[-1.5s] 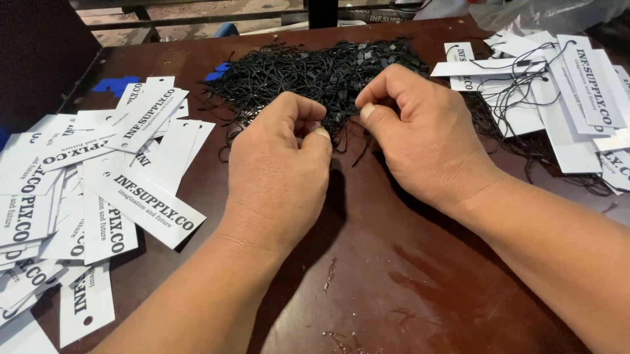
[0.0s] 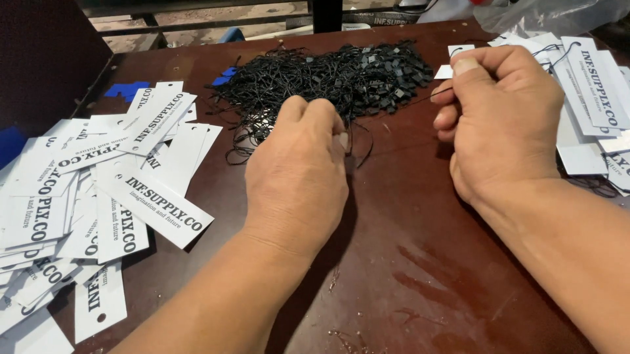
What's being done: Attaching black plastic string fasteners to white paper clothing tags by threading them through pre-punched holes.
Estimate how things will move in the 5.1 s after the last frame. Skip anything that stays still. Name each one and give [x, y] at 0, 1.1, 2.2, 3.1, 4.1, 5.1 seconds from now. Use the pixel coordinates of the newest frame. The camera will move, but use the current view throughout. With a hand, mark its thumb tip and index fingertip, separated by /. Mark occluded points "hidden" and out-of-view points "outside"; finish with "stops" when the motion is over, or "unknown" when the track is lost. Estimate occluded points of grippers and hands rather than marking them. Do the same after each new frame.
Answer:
white paper clothing tag: [159, 123] [159, 123] [159, 123] [159, 123] [161, 116] [340, 185]
black plastic string fastener: [423, 97] [347, 132] [356, 152] [369, 144] [377, 149] [378, 145]
left hand: [332, 135]/[332, 142] [333, 136]/[337, 127] [349, 138]/[350, 112] [306, 117]/[297, 101] [150, 145]/[119, 145] [307, 124]/[300, 131]
right hand: [463, 64]/[460, 70] [416, 97]/[409, 68] [351, 150]/[358, 150] [371, 135]/[370, 144] [376, 130]/[378, 143] [375, 126]/[378, 133]

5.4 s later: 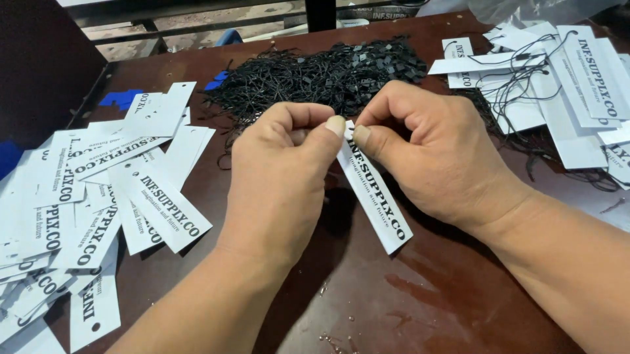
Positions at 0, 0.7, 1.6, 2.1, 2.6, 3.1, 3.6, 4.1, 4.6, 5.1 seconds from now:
white paper clothing tag: [375, 189] [367, 197] [378, 191] [400, 184] [384, 183] [392, 151] [419, 114] [562, 55] [573, 81] [573, 81]
black plastic string fastener: [354, 132] [349, 136] [348, 144] [348, 148] [341, 143] [344, 110] [404, 69] [465, 61] [533, 53] [533, 53]
left hand: [338, 123]/[339, 120] [344, 135]/[353, 136] [346, 147]/[349, 147] [339, 142]/[340, 158] [327, 137]/[330, 156] [289, 114]/[279, 123] [272, 107]/[255, 121] [343, 144]/[347, 138] [271, 118]/[282, 114] [286, 131]/[300, 129]
right hand: [358, 130]/[363, 140] [355, 133]/[361, 139] [350, 137]/[347, 139] [354, 135]/[345, 142] [363, 137]/[349, 139] [386, 107]/[380, 112] [435, 72]/[435, 77] outside/[582, 25] [392, 104]/[375, 95] [351, 138]/[345, 145]

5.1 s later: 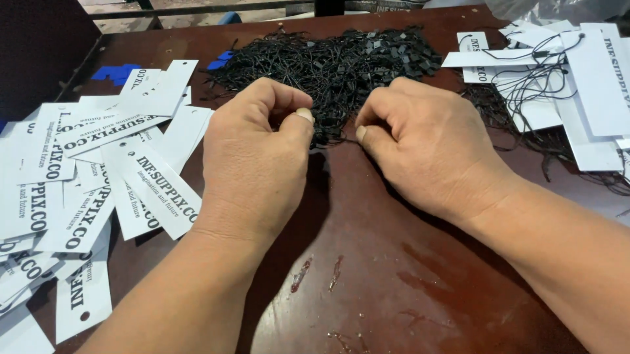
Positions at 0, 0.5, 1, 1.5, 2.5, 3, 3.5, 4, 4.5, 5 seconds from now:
black plastic string fastener: hidden hidden hidden [350, 139] [366, 114] [428, 84] [388, 135] [407, 89] [386, 109] [371, 128]
left hand: [300, 117]/[314, 115] [309, 123]/[321, 128] [311, 127]/[323, 133] [313, 126]/[326, 134] [332, 123]/[341, 79] [340, 114]/[346, 117] [353, 125]/[351, 132] [346, 119]/[355, 117] [340, 114]/[340, 123] [360, 115]/[352, 142]
right hand: [367, 128]/[359, 135] [362, 128]/[354, 128] [363, 130]/[370, 134] [362, 130]/[354, 134] [379, 110]/[385, 109] [490, 68]/[485, 49] [452, 66]/[447, 40] [454, 50]/[433, 75] [467, 57]/[467, 35] [373, 125]/[374, 127]

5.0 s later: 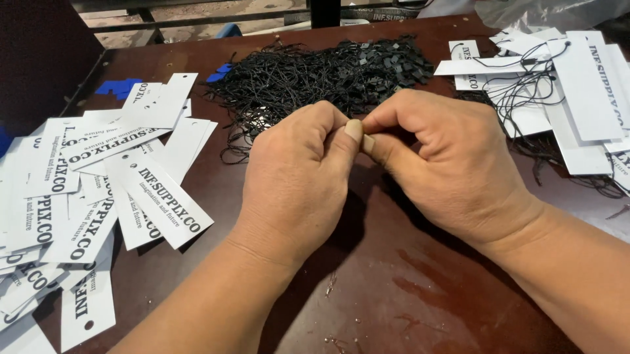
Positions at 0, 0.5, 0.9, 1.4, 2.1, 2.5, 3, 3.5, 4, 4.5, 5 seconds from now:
white paper clothing tag: [166, 200] [166, 200] [166, 202] [167, 196] [124, 165] [279, 177] [360, 161] [370, 138] [352, 144] [372, 171] [367, 169]
black plastic string fastener: [362, 138] [363, 144] [364, 138] [361, 137] [362, 137] [368, 139] [362, 141] [375, 129] [381, 120] [393, 118] [388, 121]
left hand: [352, 125]/[344, 151] [182, 170]/[123, 177] [174, 171]/[115, 212] [183, 163]/[109, 183] [110, 67]/[103, 117] [247, 106]/[256, 112] [347, 81]/[319, 90] [349, 87]/[355, 75] [341, 76]/[332, 90] [398, 107]/[391, 117] [384, 105]/[394, 106]
right hand: [364, 135]/[365, 136] [373, 132]/[373, 141] [376, 132]/[378, 143] [373, 132]/[378, 146] [373, 128]/[373, 142] [376, 126]/[375, 140] [361, 141]/[374, 147] [370, 121]/[381, 131] [384, 110]/[387, 121] [391, 108]/[397, 119] [384, 109]/[394, 126]

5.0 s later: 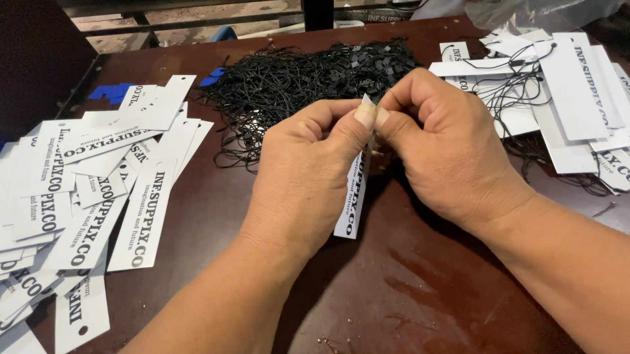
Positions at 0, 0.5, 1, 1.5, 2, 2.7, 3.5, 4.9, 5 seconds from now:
white paper clothing tag: [355, 172] [357, 169] [415, 179] [396, 155] [414, 128] [438, 110] [437, 104] [608, 88] [608, 88]
black plastic string fastener: [377, 123] [372, 118] [368, 123] [362, 110] [364, 82] [436, 76] [437, 68] [572, 58] [572, 58]
left hand: [372, 108]/[382, 109] [355, 94]/[376, 128] [363, 119]/[361, 140] [338, 113]/[339, 137] [291, 93]/[316, 94] [332, 130]/[317, 137] [369, 153]/[364, 162] [370, 147]/[367, 151] [368, 150]/[366, 154]
right hand: [373, 111]/[383, 128] [376, 114]/[378, 129] [370, 115]/[371, 135] [390, 113]/[386, 127] [423, 90]/[427, 103] [460, 73]/[464, 83] [459, 70]/[463, 77] [389, 134]/[387, 134] [380, 140]/[368, 105]

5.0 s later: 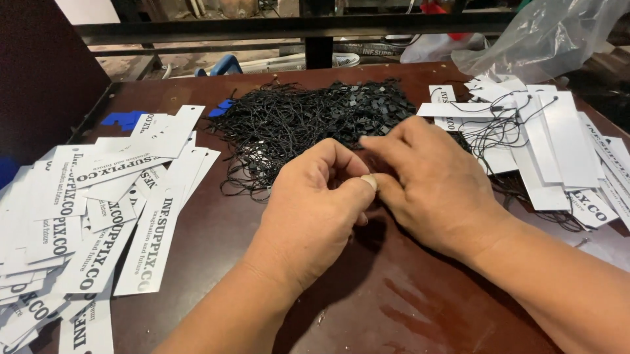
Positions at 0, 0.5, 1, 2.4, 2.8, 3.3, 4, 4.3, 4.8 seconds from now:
black plastic string fastener: hidden hidden hidden [358, 168] [366, 170] [405, 144] [371, 183] stops
left hand: [365, 186]/[363, 190] [362, 176]/[356, 177] [292, 160]/[296, 154] [341, 172]/[341, 171] [343, 175]/[341, 173] [330, 161]/[329, 168] [364, 174]/[357, 150] [366, 174]/[363, 146] [370, 175]/[365, 147]
right hand: [375, 174]/[364, 142] [402, 158]/[394, 148] [374, 160]/[362, 144] [388, 173]/[376, 135] [385, 163]/[390, 177] [443, 128]/[435, 142] [368, 185]/[368, 174] [371, 181]/[377, 184] [372, 182]/[376, 181]

